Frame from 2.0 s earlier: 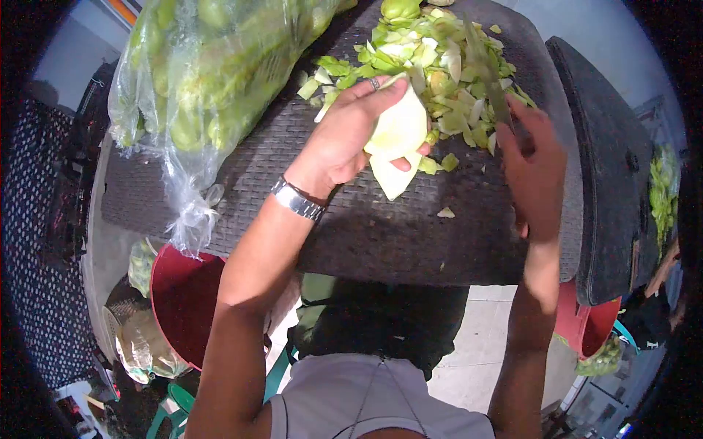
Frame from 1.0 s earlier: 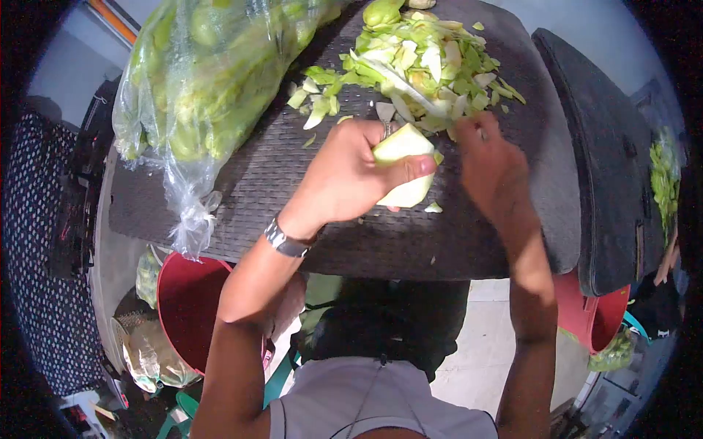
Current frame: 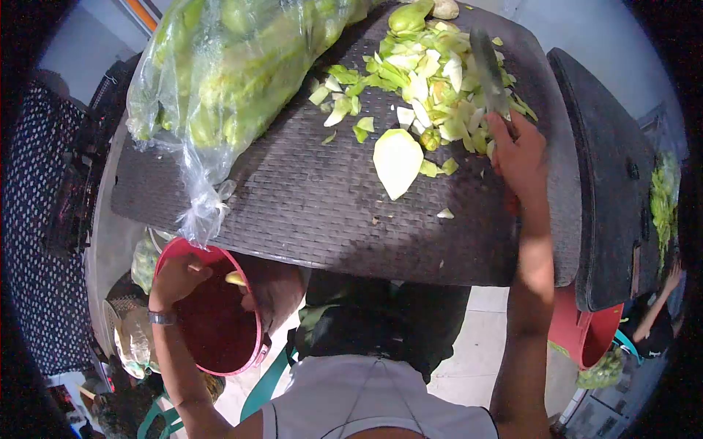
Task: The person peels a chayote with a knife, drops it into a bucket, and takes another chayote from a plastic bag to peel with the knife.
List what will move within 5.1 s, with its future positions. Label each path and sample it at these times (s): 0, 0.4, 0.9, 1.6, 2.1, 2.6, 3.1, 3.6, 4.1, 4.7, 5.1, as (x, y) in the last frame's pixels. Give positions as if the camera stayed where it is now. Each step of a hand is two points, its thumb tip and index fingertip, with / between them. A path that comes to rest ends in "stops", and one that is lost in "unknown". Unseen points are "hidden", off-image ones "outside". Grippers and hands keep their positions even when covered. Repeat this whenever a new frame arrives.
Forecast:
large knife with red handle: (497, 104) (513, 112) (447, 116) (450, 109) (481, 107) (471, 112) (450, 201) (435, 220) (433, 216) (439, 218) (443, 220)
peeled chayote half: (398, 162) (398, 162) (432, 155) (449, 165) (417, 126) (405, 126) (387, 122) (391, 126) (401, 135) (401, 141) (403, 142)
left hand: (208, 274)/(199, 263) (368, 198)/(339, 181) (436, 177)/(424, 142) (466, 184)/(459, 181) (416, 105)/(432, 105) (390, 85)/(431, 100) (372, 80)/(413, 99) (387, 84)/(429, 113) (396, 91)/(438, 127) (404, 94)/(431, 128) (402, 93)/(433, 129)
right hand: (492, 119)/(498, 117) (501, 129)/(504, 120) (461, 154)/(481, 123) (468, 138)/(478, 127) (505, 127)/(509, 117) (491, 117)/(495, 120) (453, 235)/(465, 176) (444, 249)/(448, 196) (439, 242)/(443, 191) (456, 236)/(446, 193) (453, 244)/(451, 198)

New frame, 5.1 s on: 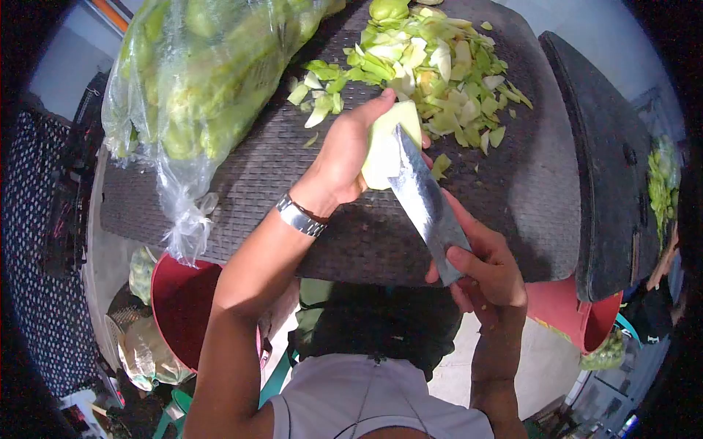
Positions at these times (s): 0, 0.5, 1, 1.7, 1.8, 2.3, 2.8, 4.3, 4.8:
large knife with red handle: (436, 225) (443, 222) (393, 200) (387, 190) (386, 187) (491, 161) (469, 187) (454, 67) (435, 87)
peeled chayote half: (389, 143) (388, 141) (359, 109) (360, 114) (362, 114) (351, 103) (387, 128) (360, 164) (268, 185)
left hand: (386, 89)/(422, 126) (373, 86)/(412, 117) (317, 77)/(370, 83) (317, 96)/(368, 98) (319, 95)/(369, 99) (313, 68)/(359, 74) (360, 76)/(401, 94) (378, 150)/(383, 152) (263, 169)/(284, 173)
right hand: (447, 253)/(444, 199) (456, 250)/(452, 197) (424, 272)/(405, 214) (414, 267)/(400, 199) (413, 262)/(399, 198) (484, 179)/(497, 132) (425, 84)/(461, 54) (456, 89)/(469, 101) (461, 90)/(459, 109)

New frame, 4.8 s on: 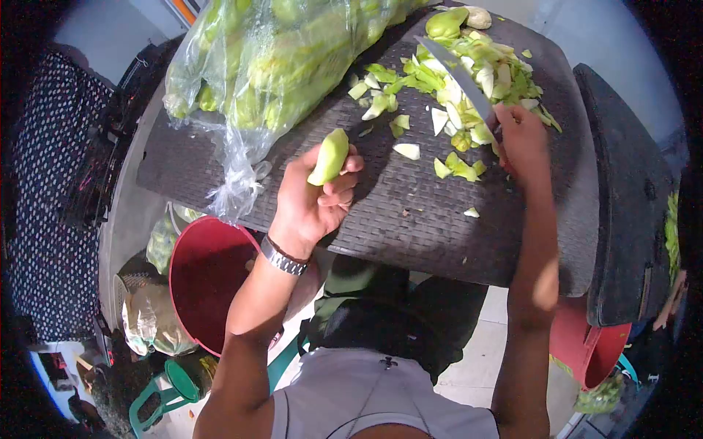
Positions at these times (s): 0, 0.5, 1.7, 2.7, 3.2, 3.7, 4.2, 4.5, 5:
large knife with red handle: (479, 101) (471, 98) (470, 102) (501, 98) (446, 91) (424, 110) (426, 110) (427, 109) (423, 139)
peeled chayote half: (330, 156) (229, 271) hidden hidden hidden hidden hidden hidden hidden
large whole green chayote: hidden hidden (211, 135) (431, 143) (425, 113) (430, 120) (429, 122) (432, 124) (437, 121)
left hand: (327, 142)/(347, 148) (232, 257)/(229, 258) (202, 122)/(216, 118) (399, 104)/(450, 121) (441, 151)/(427, 94) (436, 153)/(427, 93) (435, 155)/(431, 98) (440, 157)/(431, 97) (442, 168)/(428, 109)
right hand: (500, 105)/(497, 123) (491, 103)/(500, 118) (489, 104)/(499, 119) (505, 90)/(483, 127) (464, 123)/(483, 105) (439, 141)/(468, 85) (452, 145)/(464, 98) (450, 136)/(466, 98) (442, 163)/(467, 102)

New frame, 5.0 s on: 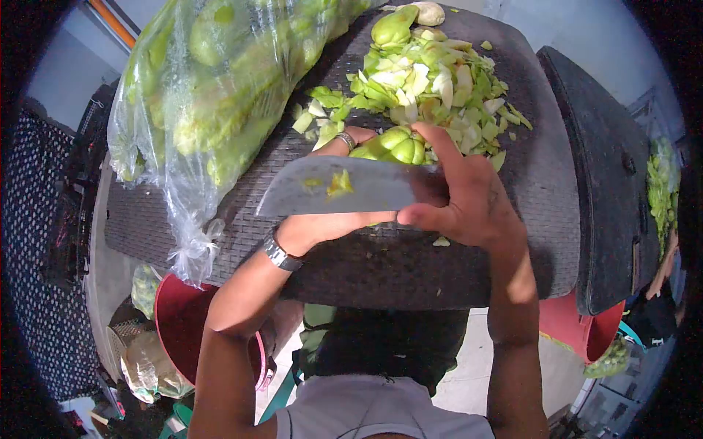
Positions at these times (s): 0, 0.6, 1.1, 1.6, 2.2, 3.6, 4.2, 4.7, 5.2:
large knife with red handle: (373, 187) (369, 157) (430, 98) (451, 93) (489, 108) (370, 176) (405, 144) (444, 101) (381, 169)
large whole green chayote: (390, 156) (404, 195) (407, 192) (371, 161) (421, 160) (373, 142) (367, 155) (383, 152) (393, 139)
left hand: (401, 211)/(378, 141) (404, 217)/(394, 173) (413, 204)/(396, 149) (373, 142)/(368, 130) (394, 189)/(394, 156) (390, 180)/(354, 111) (398, 180)/(364, 118) (411, 204)/(380, 118) (410, 209)/(384, 128)
right hand: (398, 217)/(422, 128) (396, 201)/(414, 147) (427, 130)/(439, 140) (456, 115)/(458, 126) (465, 117)/(468, 155) (388, 210)/(435, 177) (419, 173)/(453, 153) (461, 127)/(476, 141) (404, 204)/(444, 177)

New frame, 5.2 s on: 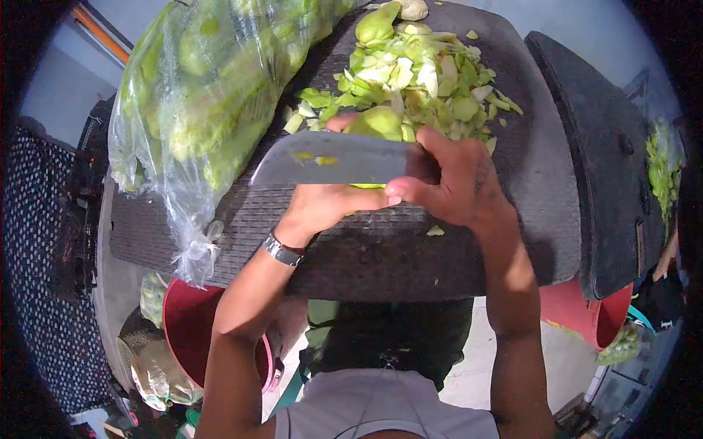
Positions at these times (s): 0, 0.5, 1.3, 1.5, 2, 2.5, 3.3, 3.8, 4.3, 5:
large knife with red handle: (365, 160) (409, 140) (416, 97) (418, 91) (386, 135) (398, 107) (376, 169) (373, 149) (416, 100) (355, 183)
large whole green chayote: (376, 132) (370, 155) (365, 160) (357, 146) (361, 157) (364, 160) (355, 141) (357, 165) (359, 168) (357, 142)
left hand: (398, 198)/(367, 122) (396, 201)/(364, 118) (355, 168)/(377, 137) (325, 124)/(360, 118) (369, 175)/(370, 137) (378, 217)/(358, 123) (366, 215)/(350, 141) (378, 207)/(345, 114) (371, 234)/(357, 120) (350, 195)/(370, 156)
right hand: (387, 192)/(429, 165) (426, 161)/(444, 142) (430, 119)/(445, 133) (432, 114)/(440, 133) (402, 167)/(428, 156) (413, 141)/(437, 138) (404, 196)/(431, 166) (405, 183)/(433, 166) (433, 124)/(447, 130) (375, 208)/(417, 172)

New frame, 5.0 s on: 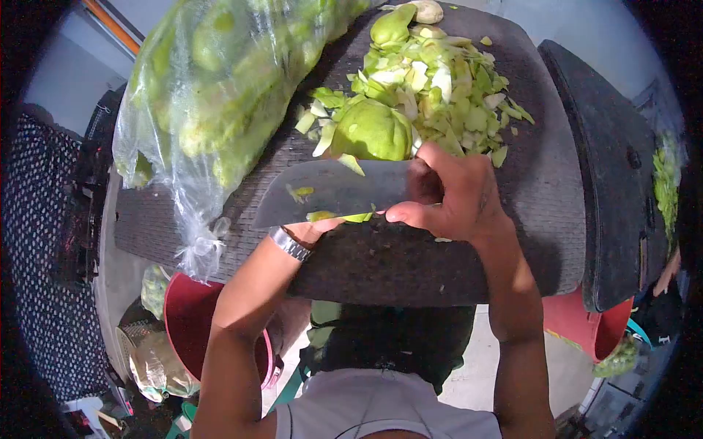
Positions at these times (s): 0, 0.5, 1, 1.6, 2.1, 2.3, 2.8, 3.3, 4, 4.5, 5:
large knife with red handle: (368, 187) (402, 155) (420, 140) (427, 105) (390, 135) (378, 160) (380, 186) (432, 106) (376, 178) (427, 111) (440, 103)
large whole green chayote: (371, 145) (357, 154) (371, 164) (386, 174) (372, 170) (373, 161) (375, 153) (388, 201) (380, 147) (383, 176) (364, 144)
left hand: (362, 199)/(383, 160) (340, 172)/(370, 146) (363, 180)/(388, 157) (377, 213)/(399, 141) (374, 202)/(386, 138) (371, 201)/(372, 141) (361, 238)/(365, 136) (371, 265)/(399, 148) (394, 209)/(360, 112) (401, 221)/(369, 127) (390, 191)/(363, 113)
right hand: (387, 213)/(430, 179) (416, 184)/(456, 157) (426, 167)/(456, 146) (441, 131)/(460, 141) (410, 173)/(446, 161) (403, 193)/(441, 169) (406, 223)/(446, 175) (447, 129)/(462, 141) (408, 207)/(440, 183) (447, 134)/(460, 134) (459, 116)/(481, 140)

